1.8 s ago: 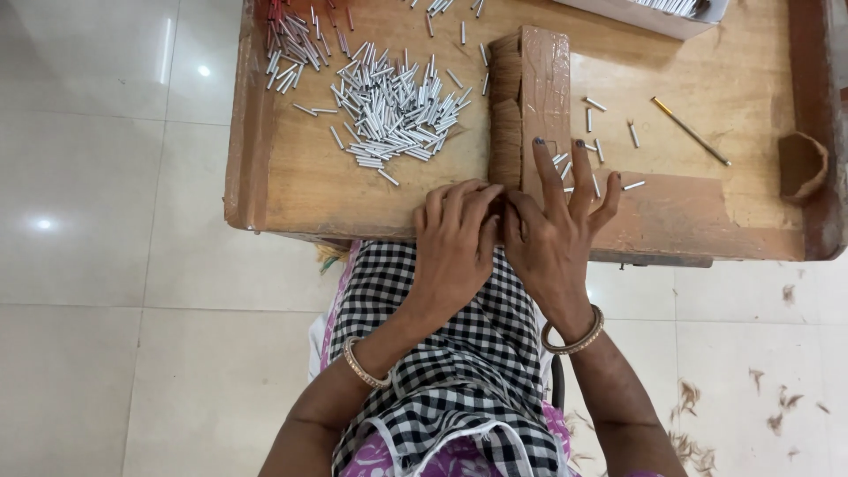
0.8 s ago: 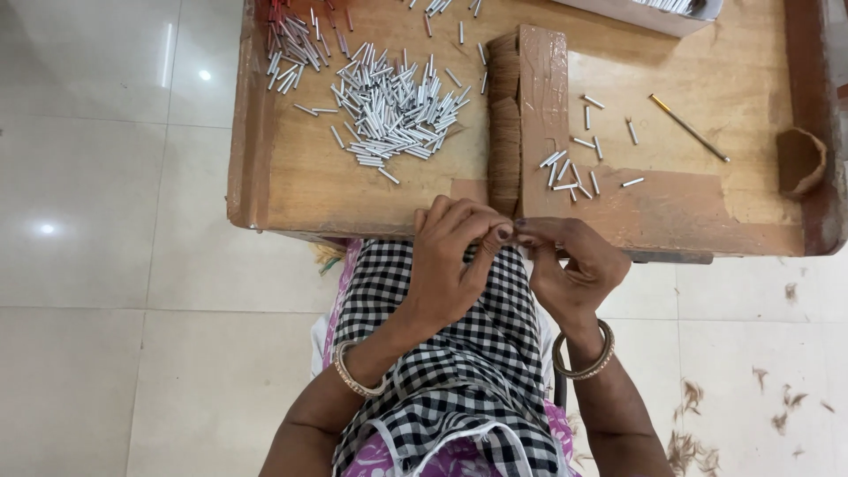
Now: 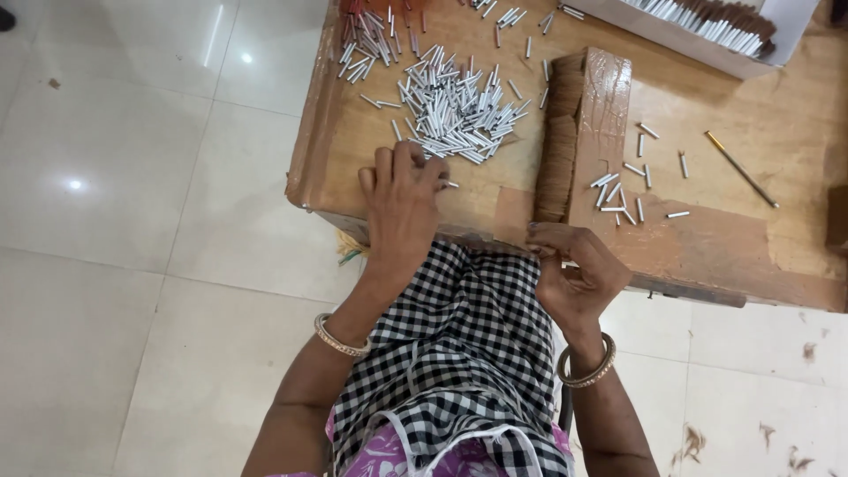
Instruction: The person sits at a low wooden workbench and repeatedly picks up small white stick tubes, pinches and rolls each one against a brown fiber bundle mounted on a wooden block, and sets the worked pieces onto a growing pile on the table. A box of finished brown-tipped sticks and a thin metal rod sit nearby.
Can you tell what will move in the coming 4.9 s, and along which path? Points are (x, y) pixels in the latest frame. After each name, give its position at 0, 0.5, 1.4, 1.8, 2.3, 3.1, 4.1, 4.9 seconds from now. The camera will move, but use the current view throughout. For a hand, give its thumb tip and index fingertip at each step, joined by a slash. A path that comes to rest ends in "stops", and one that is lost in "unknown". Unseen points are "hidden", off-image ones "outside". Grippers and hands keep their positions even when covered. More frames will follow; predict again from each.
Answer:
small white tube: hidden (536, 250) (516, 239) (525, 249) (529, 256) hidden hidden hidden
small white tube: (448, 183) (429, 158) stops
left hand: (441, 182)/(443, 175) (522, 243)/(523, 242) (510, 232)/(508, 226) (508, 238)/(512, 239) (503, 244)/(512, 249) (527, 253)/(522, 196) (547, 232)/(545, 225) (468, 192)/(470, 179)
right hand: (555, 243)/(539, 234) (561, 249)/(559, 246) (541, 246)/(536, 228) (556, 249)/(547, 243) (549, 258)/(548, 249) (585, 228)/(590, 220) (566, 237)/(575, 225) (570, 244)/(556, 239)

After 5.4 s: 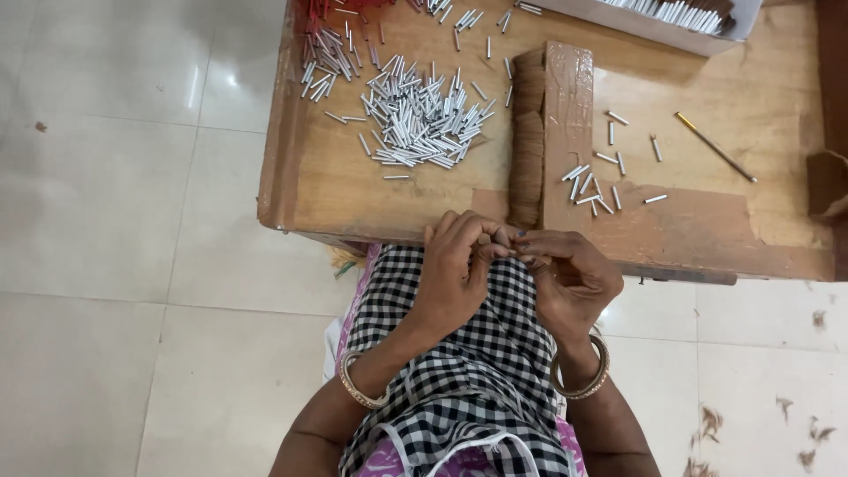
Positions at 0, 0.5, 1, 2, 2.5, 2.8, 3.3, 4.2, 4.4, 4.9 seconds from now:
small white tube: (510, 250) (511, 249) (499, 245) (515, 271) hidden hidden hidden hidden hidden hidden
small white tube: (396, 176) (396, 176) (396, 176) (396, 176) (396, 176) (396, 176) (396, 176) (414, 181) (462, 209) (512, 247)
tuft of brown fibers: hidden hidden hidden hidden hidden (523, 215) (536, 235) (526, 249) (513, 241) (522, 247)
left hand: (495, 247)/(500, 245) (497, 243)/(496, 242) (489, 239)/(485, 236) (499, 260)/(501, 264) (508, 253)/(499, 200) (513, 228)/(514, 207) (530, 238)/(523, 229) (428, 189)/(427, 178) (441, 208)/(443, 202) (495, 243)/(496, 242)
right hand: (531, 248)/(529, 247) (549, 250)/(534, 244) (523, 252)/(515, 237) (545, 265)/(537, 265) (528, 226)/(530, 217) (527, 226)/(532, 223) (545, 240)/(554, 228) (548, 247)/(534, 239) (531, 241)/(525, 237) (542, 244)/(534, 240)

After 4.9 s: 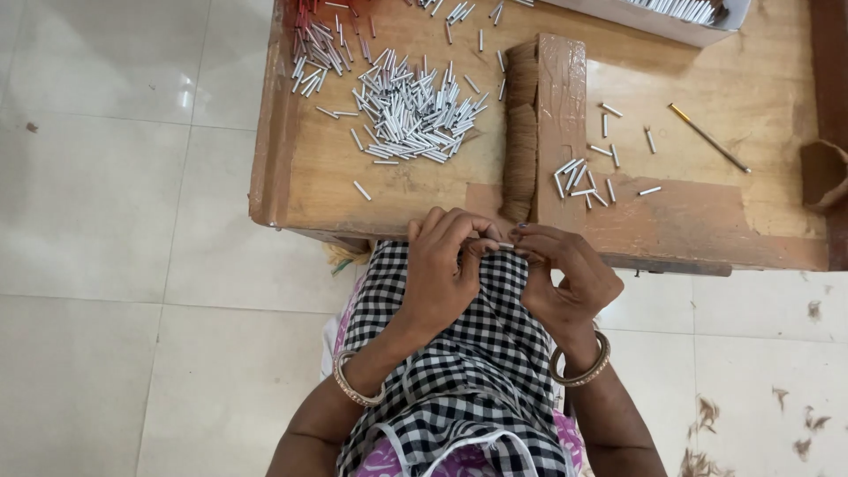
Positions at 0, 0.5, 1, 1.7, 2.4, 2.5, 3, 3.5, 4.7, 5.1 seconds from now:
small white tube: (504, 245) (489, 239) (490, 242) (483, 250) (483, 256) (482, 257) (484, 259) (484, 260) (471, 248) (472, 247)
tuft of brown fibers: (514, 244) (498, 242) (500, 246) (503, 252) (503, 255) (505, 255) (508, 258) (507, 258) (494, 243) hidden
left hand: (488, 241)/(488, 239) (475, 237)/(478, 233) (475, 237)/(477, 233) (488, 251)/(487, 244) (493, 262)/(488, 253) (494, 263)/(489, 254) (494, 267)/(492, 257) (495, 267)/(492, 256) (482, 249)/(477, 241) (465, 245)/(480, 236)
right hand: (535, 240)/(526, 237) (520, 248)/(509, 234) (515, 243)/(507, 224) (527, 246)/(517, 235) (525, 248)/(513, 245) (529, 249)/(514, 248) (538, 253)/(520, 248) (534, 250)/(519, 246) (523, 242)/(508, 232) (502, 259)/(517, 229)

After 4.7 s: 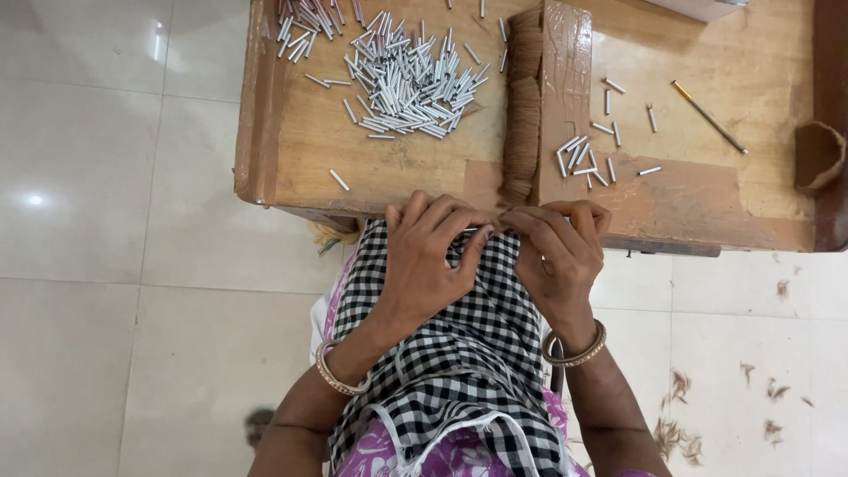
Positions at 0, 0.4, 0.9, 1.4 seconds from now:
small white tube: (476, 229) (477, 228) (496, 238) (506, 257)
left hand: (486, 231)/(480, 222) (468, 226)/(484, 217) (479, 231)/(467, 231) (491, 248)/(485, 243)
right hand: (526, 224)/(513, 213) (505, 241)/(522, 210) (522, 237)/(516, 231) (534, 250)/(526, 249)

